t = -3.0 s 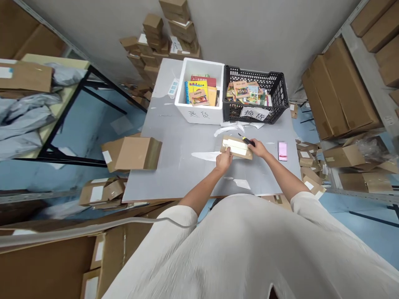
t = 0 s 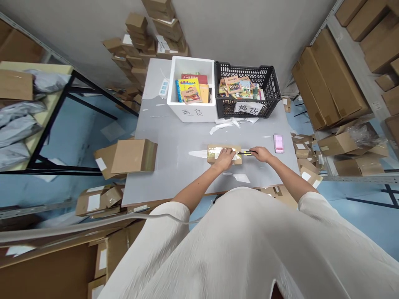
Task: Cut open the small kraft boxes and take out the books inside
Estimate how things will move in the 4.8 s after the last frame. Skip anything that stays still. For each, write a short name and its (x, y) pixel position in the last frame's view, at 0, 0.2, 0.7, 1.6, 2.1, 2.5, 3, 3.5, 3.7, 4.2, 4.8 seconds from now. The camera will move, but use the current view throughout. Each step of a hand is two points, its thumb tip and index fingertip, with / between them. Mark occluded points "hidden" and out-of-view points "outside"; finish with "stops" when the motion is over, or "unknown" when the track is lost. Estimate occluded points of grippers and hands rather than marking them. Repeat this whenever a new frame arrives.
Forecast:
left hand: (232, 162)/(236, 156) (231, 163)/(236, 156) (232, 164)/(237, 155) (231, 162)/(237, 155) (237, 163)/(239, 154) (237, 164)/(240, 155) (237, 164)/(239, 154) (228, 155)/(233, 146) stops
right hand: (250, 154)/(248, 153) (250, 155)/(248, 155) (251, 158)/(248, 159) (251, 159)/(248, 160) (253, 157)/(250, 157) (253, 158)/(249, 157) (252, 157)/(249, 156) (252, 158)/(250, 157) (251, 160)/(248, 158) (251, 163)/(248, 157) (257, 158)/(255, 153)

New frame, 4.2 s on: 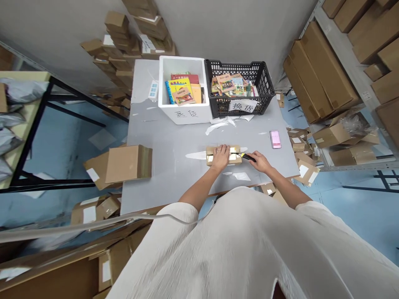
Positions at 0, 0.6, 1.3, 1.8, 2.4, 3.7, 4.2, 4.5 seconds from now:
black and yellow utility knife: (247, 157) (252, 152) (259, 149) (260, 149) stops
left hand: (228, 154)/(231, 145) (228, 155)/(231, 146) (226, 159)/(224, 150) (221, 163)/(210, 151) (221, 160)/(211, 149) (224, 171)/(227, 161) (220, 168)/(216, 159) (223, 166)/(219, 149)
right hand: (249, 160)/(246, 154) (255, 156)/(253, 150) (259, 155)/(261, 152) (257, 153)/(259, 151) (244, 153)/(243, 149) (238, 152)/(235, 143) stops

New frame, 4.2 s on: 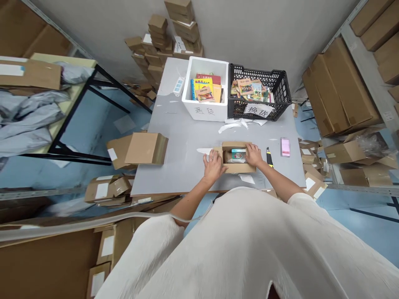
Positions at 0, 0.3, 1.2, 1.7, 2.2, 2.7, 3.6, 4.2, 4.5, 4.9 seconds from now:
small teal book: (238, 154) (238, 154) (238, 154) (238, 154) (237, 157) (239, 155) (270, 143) hidden hidden hidden
white foam wrapping sheet: (237, 159) (237, 159) (237, 159) (236, 159) (235, 160) (237, 155) (266, 146) (263, 150) (264, 151) (267, 150)
left hand: (227, 167)/(225, 157) (230, 165)/(228, 149) (228, 167)/(230, 146) (229, 167)/(230, 147) (230, 167)/(230, 146) (228, 167)/(229, 146) (225, 167)/(226, 146) (224, 167)/(225, 146) (225, 167)/(226, 146) (225, 166)/(227, 150)
right hand: (245, 156)/(245, 145) (244, 156)/(244, 145) (259, 156)/(255, 151) (251, 158)/(247, 153) (250, 158)/(248, 156) (250, 156)/(250, 154) (274, 151)/(274, 152) (271, 156)/(271, 154) (269, 151)/(268, 145) (253, 161)/(251, 157)

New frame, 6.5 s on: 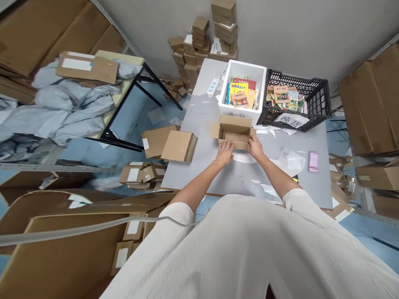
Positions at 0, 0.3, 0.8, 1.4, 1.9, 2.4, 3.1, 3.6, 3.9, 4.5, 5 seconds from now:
white foam wrapping sheet: (293, 163) (293, 163) (295, 159) (285, 159) (282, 164) (282, 160) (241, 128) (242, 132) (243, 131) (240, 130) (237, 128)
left hand: (232, 156)/(234, 144) (244, 150)/(244, 143) (270, 161)/(272, 154) (278, 169)/(281, 163) (279, 171)/(281, 164) (281, 160)/(281, 156) (240, 136)/(242, 132) (236, 137)/(236, 131) (240, 138)/(241, 127) (236, 141)/(238, 131) (237, 144)/(240, 135)
right hand: (248, 143)/(245, 142) (258, 148)/(255, 142) (286, 164)/(283, 159) (287, 166)/(288, 156) (290, 168)/(285, 168) (285, 159)/(280, 157) (259, 145)/(255, 138) (251, 146)/(247, 141) (251, 145)/(247, 141) (244, 143)/(240, 140) (250, 143)/(246, 135)

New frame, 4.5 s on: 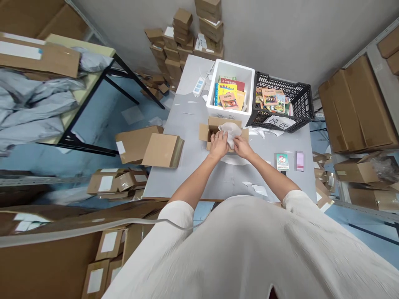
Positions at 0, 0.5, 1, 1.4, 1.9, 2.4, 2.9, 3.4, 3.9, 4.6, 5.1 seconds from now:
small teal book: (282, 161) (282, 161) (282, 161) (281, 161) (279, 160) (277, 160) (272, 158) (261, 161) (262, 163) (261, 168) (266, 162)
left hand: (226, 144)/(228, 133) (227, 147)/(230, 138) (255, 152)/(261, 146) (271, 165)/(275, 160) (273, 176)/(277, 171) (271, 174)/(272, 172) (257, 174)/(259, 171) (251, 175)/(253, 170) (256, 172)/(256, 166) (253, 172)/(254, 167) (256, 166)/(259, 163)
right hand: (234, 146)/(230, 142) (241, 146)/(237, 138) (267, 158)/(264, 152) (284, 168)/(281, 163) (284, 169)/(283, 167) (280, 167)/(280, 166) (269, 164)/(273, 162) (266, 169)/(263, 163) (264, 171)/(263, 165) (265, 173)/(264, 168) (269, 166)/(270, 165)

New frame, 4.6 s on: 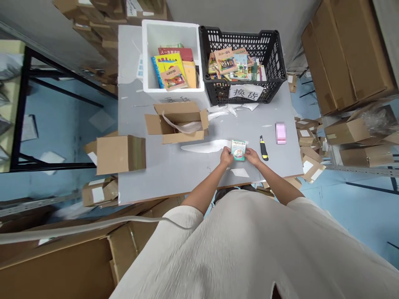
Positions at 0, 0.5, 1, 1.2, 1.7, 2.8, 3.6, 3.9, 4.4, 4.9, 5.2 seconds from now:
small teal book: (238, 150) (240, 144) (233, 138) (233, 142) (233, 140) (211, 137) (172, 79) (166, 69) stops
left hand: (231, 156)/(231, 151) (231, 150)/(234, 146) (233, 138)/(231, 144) (228, 139)/(228, 144) (227, 139)/(226, 140) (210, 130)/(211, 132) (175, 98)/(168, 92) (179, 106)/(175, 97) (174, 121)/(174, 114) (164, 134)/(148, 123) (172, 148)/(168, 128)
right hand: (244, 154)/(243, 150) (243, 147)/(245, 146) (234, 149)/(231, 143) (238, 146)/(239, 141) (237, 143)/(240, 141) (219, 147)/(223, 143) (182, 92)/(187, 90) (188, 101)/(189, 99) (204, 109)/(203, 109) (206, 124)/(208, 124) (203, 126)/(204, 131)

